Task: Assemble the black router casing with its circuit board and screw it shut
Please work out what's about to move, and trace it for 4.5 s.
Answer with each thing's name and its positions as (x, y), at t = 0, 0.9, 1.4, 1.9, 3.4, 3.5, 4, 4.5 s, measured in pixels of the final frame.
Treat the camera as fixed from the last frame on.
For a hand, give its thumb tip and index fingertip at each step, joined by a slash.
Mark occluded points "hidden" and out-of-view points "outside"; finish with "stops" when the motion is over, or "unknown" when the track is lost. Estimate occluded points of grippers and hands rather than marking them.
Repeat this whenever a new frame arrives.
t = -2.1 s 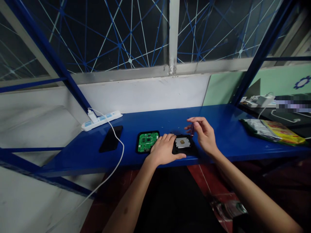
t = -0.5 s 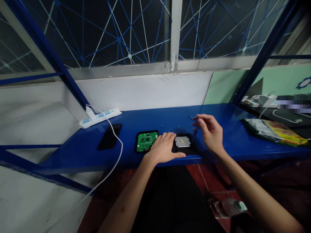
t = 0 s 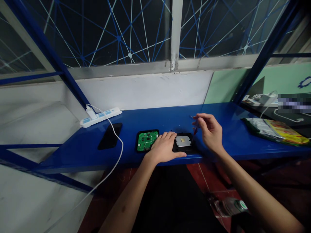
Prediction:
small screwdriver with translucent purple handle: (196, 129) (195, 129) (195, 130) (195, 131) (185, 115) (183, 119) (178, 125) (178, 125)
left hand: (187, 155)/(179, 134) (187, 155)/(179, 134) (187, 155)/(178, 134) (187, 155)/(179, 135) (166, 128)/(167, 130) (165, 129)/(167, 130) (182, 152)/(178, 128) (184, 157)/(180, 132)
right hand: (199, 119)/(197, 116) (199, 119)/(197, 117) (199, 120)/(196, 117) (193, 124)/(193, 120) (189, 106)/(189, 101) (186, 109)/(185, 104) (179, 121)/(176, 114) (180, 120)/(178, 114)

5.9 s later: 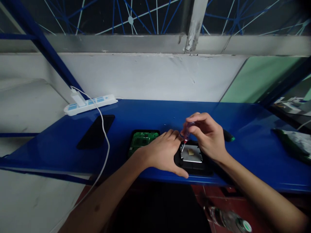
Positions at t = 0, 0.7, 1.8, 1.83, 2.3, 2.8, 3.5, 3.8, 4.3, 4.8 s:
left hand: (189, 180)/(187, 139) (189, 180)/(189, 134) (189, 180)/(188, 138) (189, 180)/(189, 137) (189, 179)/(188, 139) (189, 179)/(189, 140) (188, 179)/(192, 132) (188, 178)/(190, 135) (188, 178)/(189, 135) (189, 178)/(186, 140)
right hand: (188, 128)/(188, 121) (192, 124)/(187, 119) (197, 124)/(190, 124) (197, 123)/(189, 123) (197, 126)/(191, 125) (197, 124)/(190, 122) (198, 123)/(189, 120) (195, 124)/(192, 119) (194, 124)/(191, 117) (194, 123)/(190, 113)

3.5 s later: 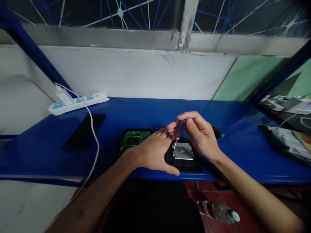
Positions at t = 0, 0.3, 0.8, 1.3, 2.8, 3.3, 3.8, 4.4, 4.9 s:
small screwdriver with translucent purple handle: (178, 133) (179, 133) (179, 131) (180, 131) (186, 118) (189, 120) (192, 123) stops
silver metal plate with yellow thermal pad: (183, 151) (183, 151) (183, 151) (183, 151) (183, 151) (183, 151) (182, 150) (180, 125) (179, 123)
left hand: (180, 177)/(184, 130) (179, 176)/(182, 133) (179, 176)/(181, 133) (180, 176)/(178, 139) (163, 130)/(162, 130) (170, 119)/(169, 118) (172, 119)/(173, 119) (168, 117)/(176, 113) (174, 129)/(179, 116)
right hand: (188, 121)/(179, 118) (185, 122)/(182, 117) (184, 122)/(182, 115) (184, 121)/(181, 111) (188, 118)/(186, 114) (185, 115)/(186, 112) (184, 163)/(182, 144) (181, 136)/(181, 120) (179, 131)/(181, 116)

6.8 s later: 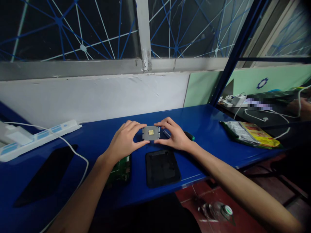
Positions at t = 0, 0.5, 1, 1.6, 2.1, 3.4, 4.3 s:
silver metal plate with yellow thermal pad: (151, 133) (150, 138) (153, 138) (153, 136) (152, 136) (153, 138) (161, 136)
left hand: (148, 139)/(147, 127) (150, 143)/(151, 131) (158, 146)/(154, 129) (149, 144)/(148, 131) (151, 143)/(150, 132) (150, 144)/(150, 133) (160, 148)/(157, 129)
right hand: (155, 144)/(154, 126) (151, 151)/(150, 130) (151, 157)/(150, 129) (156, 143)/(153, 129) (155, 144)/(153, 129) (154, 149)/(154, 131) (151, 153)/(151, 133)

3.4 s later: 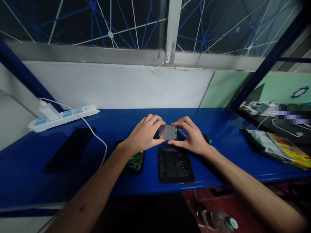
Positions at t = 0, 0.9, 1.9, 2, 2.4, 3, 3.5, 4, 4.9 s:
silver metal plate with yellow thermal pad: (168, 133) (176, 132) (166, 129) (166, 129) (166, 130) (179, 156) (175, 160) (175, 160) (173, 157)
left hand: (164, 138)/(166, 127) (176, 143)/(175, 124) (165, 137)/(164, 123) (165, 138)/(164, 124) (165, 138)/(165, 125) (178, 169)/(173, 151) (175, 173)/(168, 157) (176, 173)/(169, 157) (174, 169)/(169, 153)
right hand: (169, 143)/(171, 125) (166, 147)/(168, 127) (171, 137)/(171, 121) (172, 137)/(171, 121) (171, 139)/(171, 122) (181, 123)/(178, 121) (180, 123)/(178, 123) (180, 122)/(179, 124) (179, 132)/(178, 128)

